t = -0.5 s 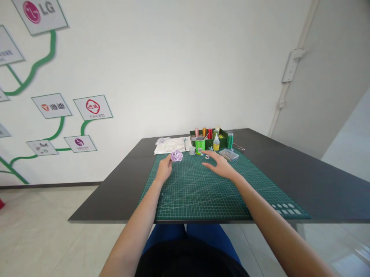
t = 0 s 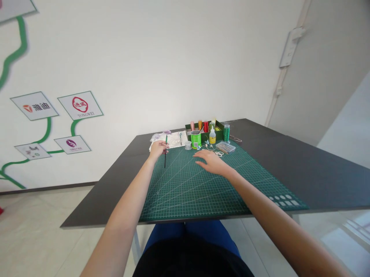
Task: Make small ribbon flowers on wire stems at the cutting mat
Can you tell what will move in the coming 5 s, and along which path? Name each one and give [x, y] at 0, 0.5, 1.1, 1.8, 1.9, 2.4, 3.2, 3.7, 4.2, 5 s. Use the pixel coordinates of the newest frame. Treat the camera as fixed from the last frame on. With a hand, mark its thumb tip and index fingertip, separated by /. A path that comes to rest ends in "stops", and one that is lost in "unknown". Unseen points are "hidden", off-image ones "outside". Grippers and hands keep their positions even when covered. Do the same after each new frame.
purple ribbon flower on green stem: [167, 135] [165, 135] [169, 131] [174, 134] stops
round clear plastic dish: hidden [174, 143] [174, 143] [177, 148] [176, 149] [176, 152] [169, 145] stops
right hand: [196, 162]/[192, 157] [181, 146]/[180, 147] [178, 145]/[179, 147] [181, 152]/[182, 155] [181, 154]/[183, 157] [180, 156]/[182, 158] [171, 149]/[173, 150] [169, 152]/[169, 151] [186, 155]/[187, 155] [207, 154]/[205, 154]

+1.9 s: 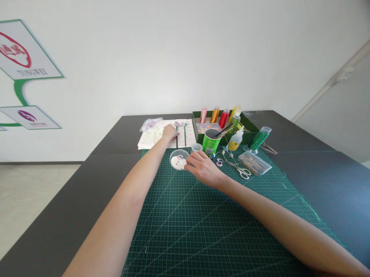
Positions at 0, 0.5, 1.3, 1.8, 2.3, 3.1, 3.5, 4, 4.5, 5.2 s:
round clear plastic dish: [179, 159] [178, 162] [166, 143] [162, 145] stops
pink ribbon petal on wire: [220, 161] [220, 161] [220, 161] [220, 161] [219, 162] [218, 164] [210, 175] [194, 189] [195, 186] [192, 187]
pink ribbon petal on wire: [219, 164] [219, 164] [219, 164] [219, 164] [218, 165] [217, 167] [208, 180] [192, 196] [192, 194] [191, 205]
left hand: [178, 135]/[177, 134] [176, 128]/[173, 130] [156, 153]/[159, 137] [157, 151]/[160, 135] [174, 163]/[179, 152] [194, 189]/[198, 181] [195, 192]/[199, 185] [199, 199]/[197, 186] [196, 192]/[197, 184] [196, 189]/[192, 185]
right hand: [186, 167]/[187, 169] [184, 169]/[186, 172] [170, 149]/[171, 150] [165, 152]/[166, 151] [192, 166]/[193, 164] [222, 165]/[217, 162] [212, 174]/[213, 174] [197, 189]/[197, 190] [198, 188]/[196, 183] [198, 192]/[196, 187]

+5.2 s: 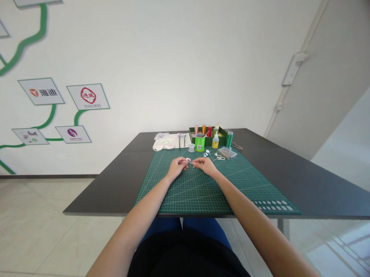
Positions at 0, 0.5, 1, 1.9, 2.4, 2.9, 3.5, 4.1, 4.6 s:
pink ribbon petal on wire: [188, 160] [190, 164] [191, 164] [207, 148] [191, 160] [189, 159] [179, 152] stops
pink ribbon petal on wire: [187, 166] [186, 169] [185, 171] [182, 172] [182, 172] [182, 172] [181, 172] [183, 176] [183, 177]
left hand: [190, 161]/[188, 163] [192, 165]/[192, 161] [192, 165]/[192, 161] [183, 160]/[185, 161] [193, 164]/[192, 163] [192, 164]/[190, 164] [183, 157]/[181, 158] stops
right hand: [191, 163]/[191, 164] [190, 165]/[190, 166] [191, 165]/[192, 165] [206, 149]/[206, 151] [191, 162]/[191, 162] [191, 162]/[190, 161] [185, 174]/[186, 171] [187, 171]/[187, 171] [183, 179]/[184, 176]

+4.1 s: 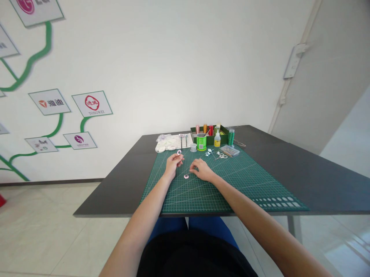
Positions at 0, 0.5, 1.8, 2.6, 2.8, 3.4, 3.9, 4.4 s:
pink ribbon petal on wire: [179, 152] [179, 152] [181, 154] [179, 154] [183, 155] [189, 160] [191, 160] [192, 161]
pink ribbon petal on wire: [186, 176] [186, 177] [189, 159] [185, 160] [187, 161] [189, 166] stops
left hand: [184, 156]/[182, 157] [184, 156]/[182, 157] [186, 157]/[184, 159] [185, 157]/[182, 158] [187, 158]/[184, 160] [191, 161]/[188, 163] stops
right hand: [190, 171]/[190, 171] [186, 179]/[187, 176] [194, 159]/[192, 158] [189, 163]/[184, 159] [191, 161]/[187, 160] [190, 164]/[193, 167] [191, 164]/[192, 169] [194, 163]/[194, 168]

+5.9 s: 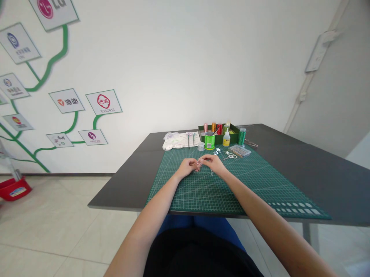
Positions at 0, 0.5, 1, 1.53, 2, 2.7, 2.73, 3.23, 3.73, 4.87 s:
pink ribbon petal on wire: [200, 161] [201, 163] [199, 160] [197, 161] [191, 155] [191, 156] [191, 156] [198, 160] [202, 163] [193, 173]
pink ribbon petal on wire: [199, 164] [200, 165] [199, 162] [198, 162] [192, 157] [193, 158] [193, 158] [198, 162] [202, 164] [194, 175]
cream stamen bundle on wire: [212, 172] [212, 172] [212, 172] [212, 172] [212, 172] [207, 164] [207, 164] [203, 156] [211, 150] [206, 146]
left hand: [202, 166]/[199, 166] [204, 169]/[202, 168] [202, 164]/[199, 166] [198, 161]/[197, 163] [195, 157]/[191, 159] [196, 158]/[193, 159] [196, 158]/[193, 160] [203, 165]/[203, 163] [207, 169]/[206, 168] [194, 179]/[196, 178]
right hand: [199, 160]/[199, 162] [200, 160]/[200, 163] [200, 157]/[200, 160] [197, 161]/[200, 166] [211, 152]/[210, 155] [208, 165]/[210, 167] [208, 165]/[210, 166] [202, 157]/[203, 159] [208, 151]/[210, 154] [205, 147]/[208, 149]

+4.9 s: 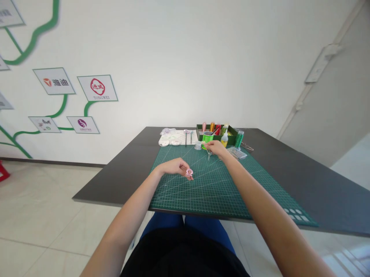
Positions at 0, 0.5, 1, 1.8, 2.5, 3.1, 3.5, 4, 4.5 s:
pink ribbon petal on wire: [190, 172] [174, 171] [175, 154] [161, 142] [195, 140] [193, 151] [193, 153] [187, 149] [187, 149]
pink ribbon petal on wire: [190, 174] [173, 173] [176, 156] [162, 144] [195, 142] [193, 152] [193, 155] [186, 151] [187, 151]
cream stamen bundle on wire: [205, 146] [185, 151] [185, 152] [185, 152] [185, 152] hidden hidden hidden hidden
green thread spool: [239, 139] [239, 139] [239, 139] [244, 128] [230, 129] [211, 149] [212, 150] [207, 146] [209, 149]
left hand: [190, 179]/[191, 178] [174, 177]/[176, 177] [177, 159]/[178, 160] [164, 146]/[165, 146] [198, 147]/[197, 143] [201, 155]/[201, 151] [203, 158]/[203, 152] [197, 152]/[193, 151] [197, 155]/[195, 151]
right hand: [202, 147]/[205, 149] [183, 152]/[186, 152] [243, 134]/[245, 134] [247, 126]/[250, 130] [243, 127]/[248, 126] [222, 152]/[224, 148] [223, 154]/[227, 152] [246, 151]/[247, 154] [231, 156]/[227, 155]

